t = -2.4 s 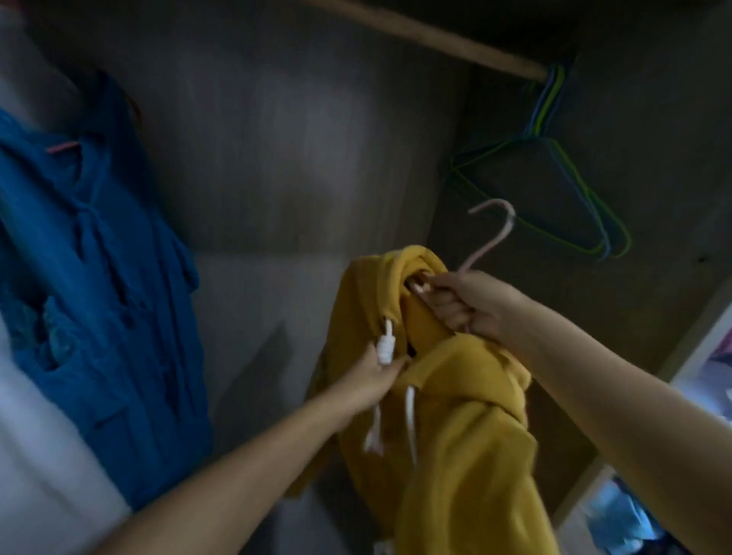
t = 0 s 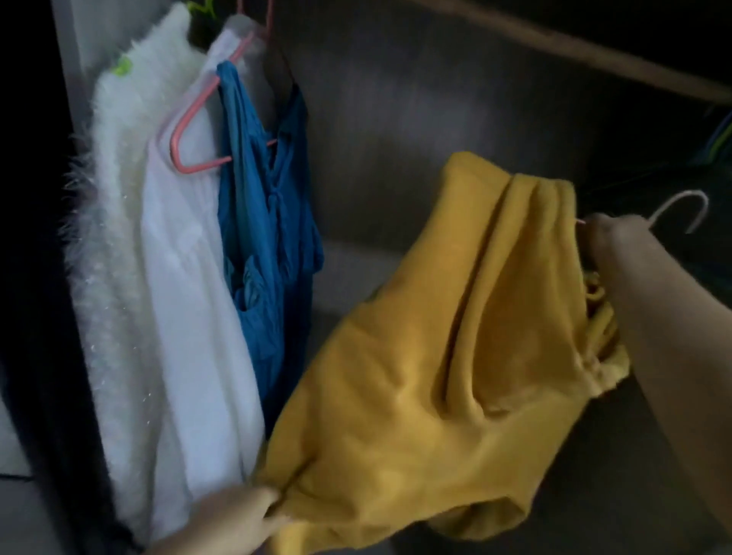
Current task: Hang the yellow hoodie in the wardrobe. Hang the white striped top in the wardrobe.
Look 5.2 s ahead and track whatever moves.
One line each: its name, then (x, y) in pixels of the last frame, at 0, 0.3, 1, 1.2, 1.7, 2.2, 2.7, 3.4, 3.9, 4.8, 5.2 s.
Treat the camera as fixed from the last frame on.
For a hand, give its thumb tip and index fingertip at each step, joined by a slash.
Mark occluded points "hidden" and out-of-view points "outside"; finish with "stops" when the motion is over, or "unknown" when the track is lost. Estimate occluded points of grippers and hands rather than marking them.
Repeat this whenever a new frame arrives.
yellow hoodie: hidden (396, 417) (369, 299) (326, 265) (271, 274) (228, 255) stops
pale pink hanger: hidden (525, 224) (401, 102) (344, 30) (298, 68) (262, 49) stops

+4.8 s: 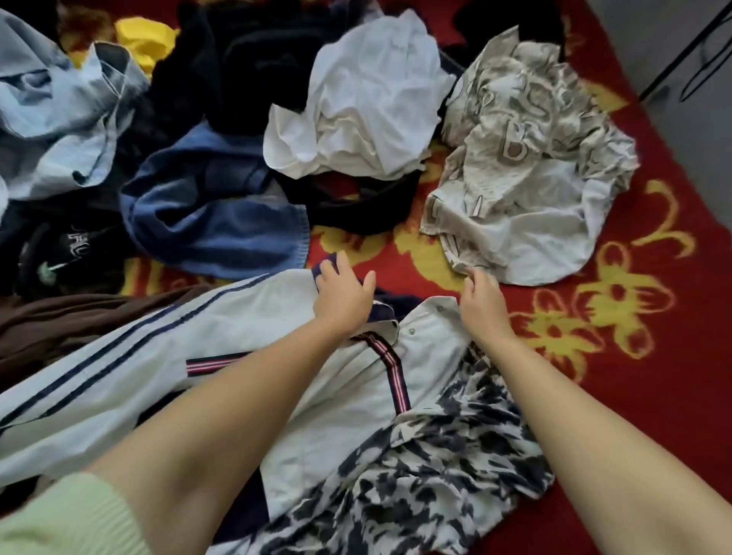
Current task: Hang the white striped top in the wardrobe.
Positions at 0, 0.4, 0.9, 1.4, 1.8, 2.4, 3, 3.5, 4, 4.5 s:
white striped top with navy collar: (286, 389) (312, 407) (274, 440) outside hidden hidden hidden hidden hidden hidden
left hand: (369, 271)/(340, 255) (333, 309)/(315, 292) (210, 381)/(232, 343) unknown
right hand: (467, 279)/(461, 272) (440, 324)/(440, 310) (384, 327)/(393, 332) unknown

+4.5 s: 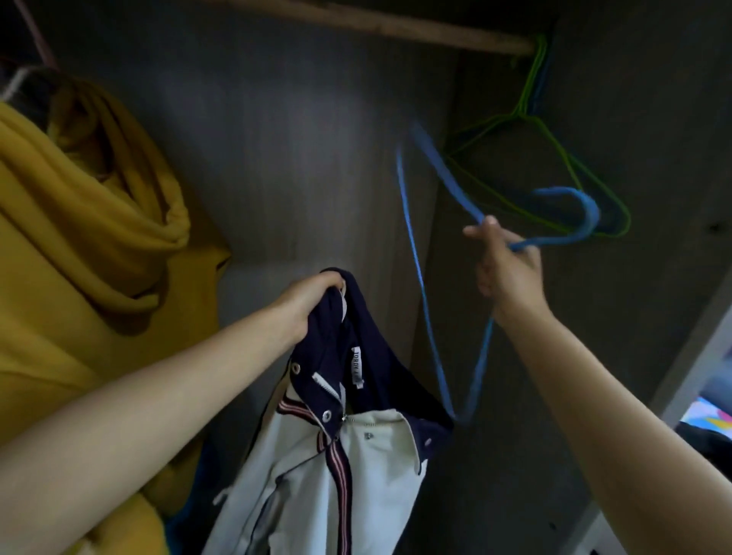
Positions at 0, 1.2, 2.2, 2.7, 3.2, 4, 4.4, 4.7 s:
white striped top with navy collar: (337, 458) (327, 437) (390, 480) (361, 482) (289, 305) (140, 316) (113, 300) (113, 300)
blue hanger: (506, 244) (401, 337) (446, 396) (368, 316) (202, 96) (87, 49) (38, 39) hidden
left hand: (346, 290)/(344, 295) (249, 264)/(251, 268) (308, 325)/(308, 319) (328, 319)/(330, 313) (219, 168)/(228, 162) (93, 158)/(70, 80) (270, 235)/(282, 206) (463, 401)/(475, 384)
right hand: (489, 214)/(470, 234) (383, 315)/(398, 366) (421, 382)/(450, 436) (362, 327)/(355, 341) (228, 119)/(211, 103) (109, 55)/(129, 68) (294, 237)/(294, 220) (508, 433)/(514, 393)

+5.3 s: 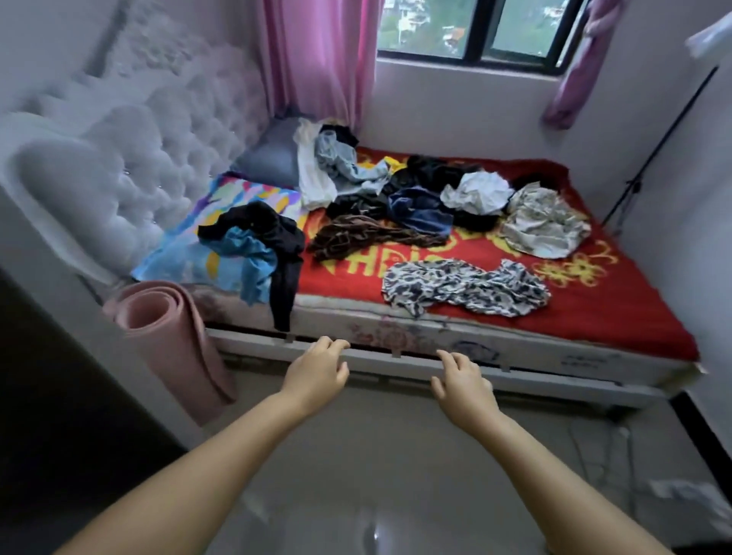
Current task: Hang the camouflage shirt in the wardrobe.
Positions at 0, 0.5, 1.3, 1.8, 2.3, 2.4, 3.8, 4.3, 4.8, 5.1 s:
camouflage shirt: (463, 287) (463, 287) (463, 287) (460, 308) (478, 275) (469, 266) (28, 498) outside outside outside
left hand: (345, 357)/(348, 339) (420, 303)/(423, 296) (497, 268)/(495, 271) (510, 279)/(504, 272) (475, 225)/(479, 226) (460, 213)/(463, 215) outside unknown
right hand: (433, 372)/(439, 346) (492, 331)/(498, 318) (545, 286)/(547, 285) (548, 301)/(551, 303) (530, 234)/(531, 236) (518, 214)/(517, 220) outside outside outside outside

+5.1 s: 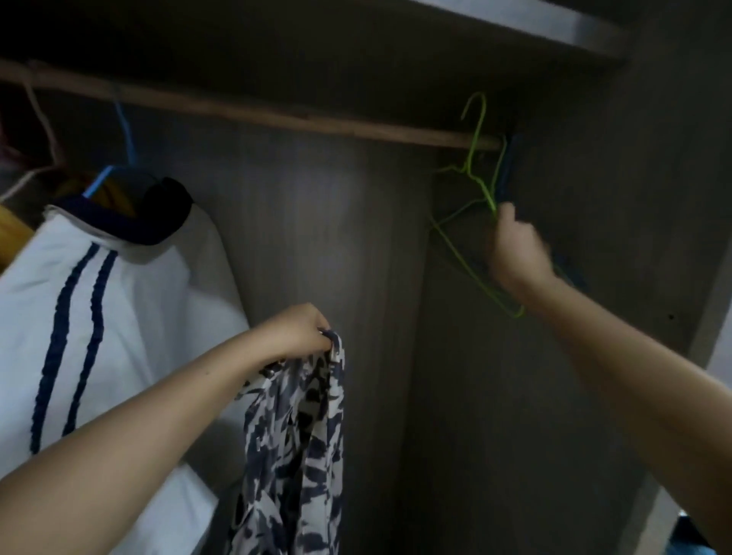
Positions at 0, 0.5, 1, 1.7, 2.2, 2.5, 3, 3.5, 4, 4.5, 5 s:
camouflage shirt: (295, 452) (293, 544) (333, 515) outside outside outside (368, 507) (376, 449) (336, 407) (360, 435) (339, 426)
lime green hanger: (468, 170) (481, 364) (431, 416) (430, 435) (417, 389) (417, 396) (387, 341) (345, 279) (288, 253) (360, 275) (314, 240)
left hand: (324, 343)/(321, 353) (327, 390)/(304, 401) (340, 344)/(321, 362) (318, 407)/(311, 414) (349, 408)/(335, 428) (350, 403)/(337, 409) (324, 366)/(317, 369) (293, 308)/(297, 312) (242, 294)/(231, 311) (291, 309)/(276, 328) (255, 271)/(252, 283)
right hand: (498, 234)/(504, 215) (457, 331)/(431, 347) (414, 383)/(385, 424) (389, 431)/(409, 478) (451, 409)/(445, 420) (494, 470)/(502, 478) (453, 358)/(442, 343) (435, 325)/(433, 341) (406, 284)/(408, 288) (404, 297)/(425, 299) (442, 307)/(425, 318)

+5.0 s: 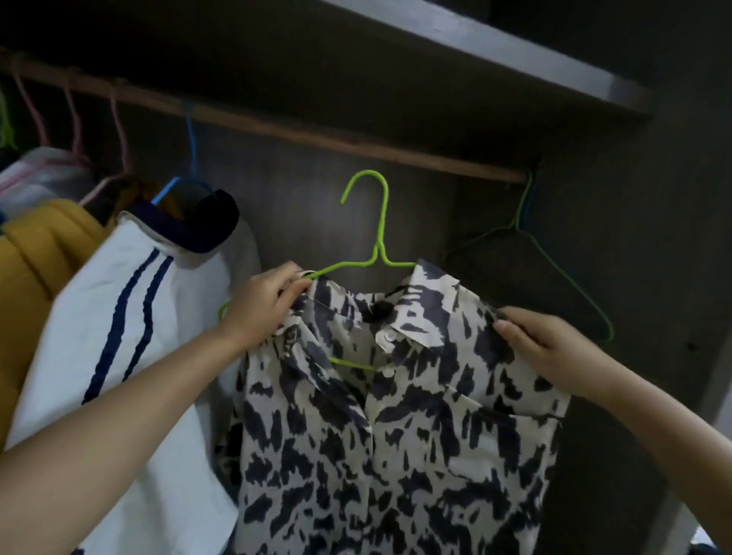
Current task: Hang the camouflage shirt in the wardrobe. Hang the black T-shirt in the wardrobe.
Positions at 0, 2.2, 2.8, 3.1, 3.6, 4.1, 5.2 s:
camouflage shirt: (395, 429) (190, 381) (161, 336) (161, 336) hidden hidden hidden
lime green hanger: (380, 254) (93, 141) (124, 151) hidden hidden hidden hidden
left hand: (309, 278)/(301, 289) (97, 226)/(105, 214) (387, 347)/(386, 308) outside outside outside outside
right hand: (494, 323)/(473, 332) (105, 216)/(98, 219) (410, 344)/(412, 310) outside outside outside outside

